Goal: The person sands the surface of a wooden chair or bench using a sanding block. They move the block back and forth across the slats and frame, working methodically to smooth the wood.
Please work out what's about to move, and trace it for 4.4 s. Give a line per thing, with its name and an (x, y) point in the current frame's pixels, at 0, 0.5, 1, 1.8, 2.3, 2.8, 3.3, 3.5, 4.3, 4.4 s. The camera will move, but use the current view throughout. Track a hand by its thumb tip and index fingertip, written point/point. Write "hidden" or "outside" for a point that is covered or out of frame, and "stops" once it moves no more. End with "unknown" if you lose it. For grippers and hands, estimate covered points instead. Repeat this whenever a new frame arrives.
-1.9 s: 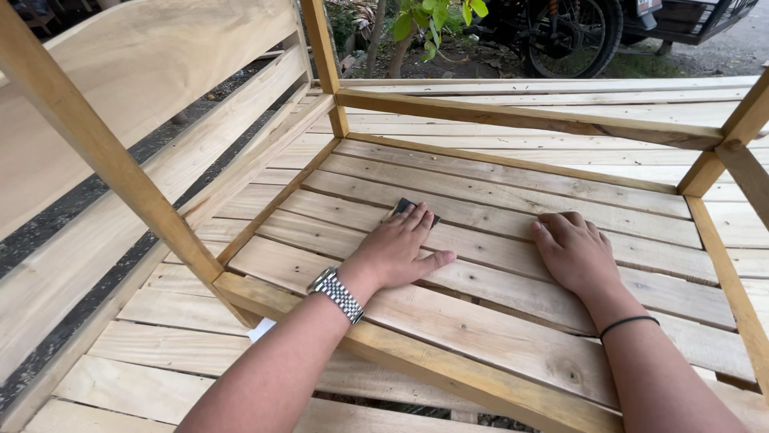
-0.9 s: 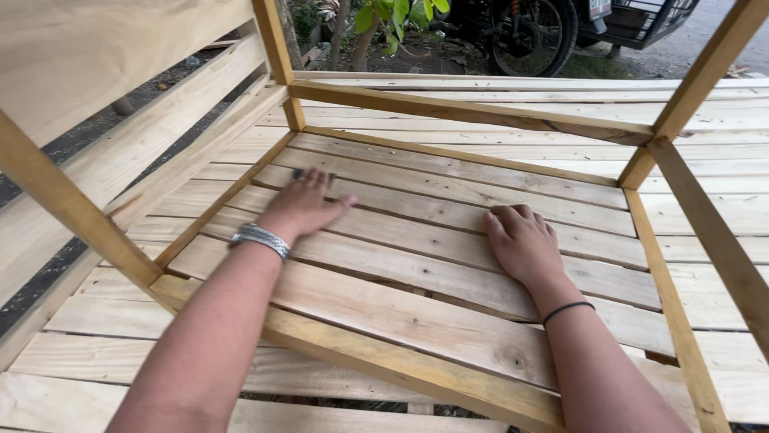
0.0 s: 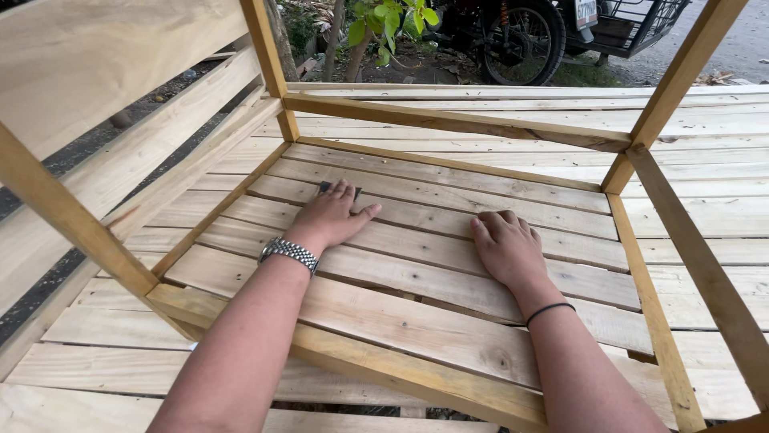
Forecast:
small dark folded sandpaper: (339, 192) (338, 195) (322, 208) (329, 218) (273, 210) (235, 206) (254, 218) (218, 221) (288, 273) (221, 259)
left hand: (392, 213)/(363, 188) (384, 216)/(362, 193) (373, 232)/(341, 198) (360, 235)/(346, 227) (317, 218)/(305, 201) (289, 214)/(262, 195) (302, 237)/(274, 212) (282, 237)/(259, 211) (311, 309)/(295, 258) (282, 286)/(256, 246)
right hand: (476, 223)/(480, 216) (473, 223)/(480, 217) (474, 223)/(479, 217) (475, 221)/(480, 214) (474, 223)/(478, 215) (470, 231)/(477, 217) (471, 229)/(476, 219) (473, 225)/(477, 216) (446, 248)/(460, 214) (447, 247)/(459, 213)

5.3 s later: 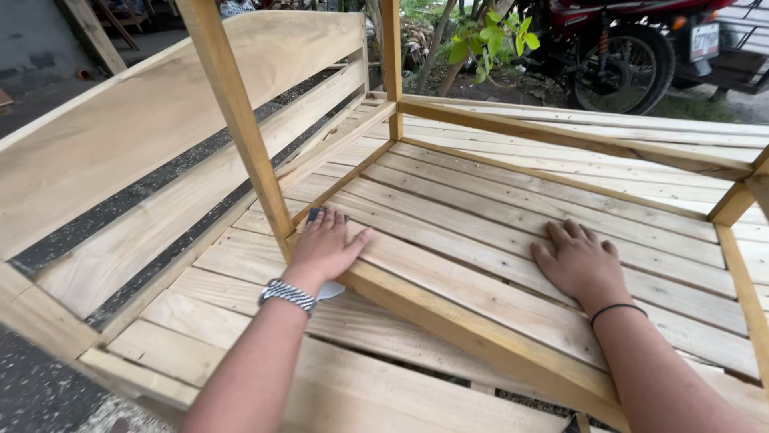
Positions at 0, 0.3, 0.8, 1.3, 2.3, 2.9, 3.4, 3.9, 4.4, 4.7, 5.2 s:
small dark folded sandpaper: (322, 216) (330, 223) (370, 240) (502, 267) (477, 223) (491, 225) (508, 264) (381, 248) (406, 265) (406, 264) (432, 273)
left hand: (375, 238)/(340, 215) (386, 251)/(350, 217) (429, 275)/(395, 238) (527, 308)/(496, 259) (532, 267)/(498, 224) (545, 274)/(503, 224) (569, 323)/(522, 266) (440, 279)/(405, 232) (431, 296)/(424, 255) (382, 199)/(379, 184) (387, 229)/(383, 194)
right hand: (535, 244)/(551, 220) (546, 246)/(567, 230) (593, 277)/(603, 247) (597, 275)/(609, 252) (602, 271)/(613, 253) (615, 259)/(620, 252) (625, 256)/(631, 250) (636, 254)/(643, 249) (536, 277)/(541, 253) (361, 291)/(400, 255) (378, 308)/(419, 276)

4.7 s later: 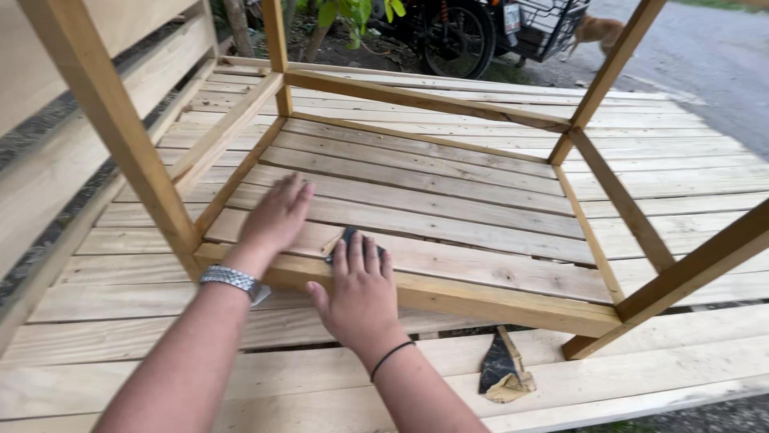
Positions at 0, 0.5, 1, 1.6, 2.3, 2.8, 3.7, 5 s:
small dark folded sandpaper: (356, 247) (384, 249) (473, 296) (463, 275) (461, 270) (453, 268) (452, 268) (435, 285)
left hand: (317, 187)/(302, 171) (323, 216)/(306, 180) stops
right hand: (318, 284)/(347, 240) (340, 296)/(371, 255) (466, 313)/(474, 283) (463, 277)/(464, 272) (455, 274)/(465, 269) (448, 275)/(459, 274) (446, 273)/(458, 273) (447, 296)/(429, 272)

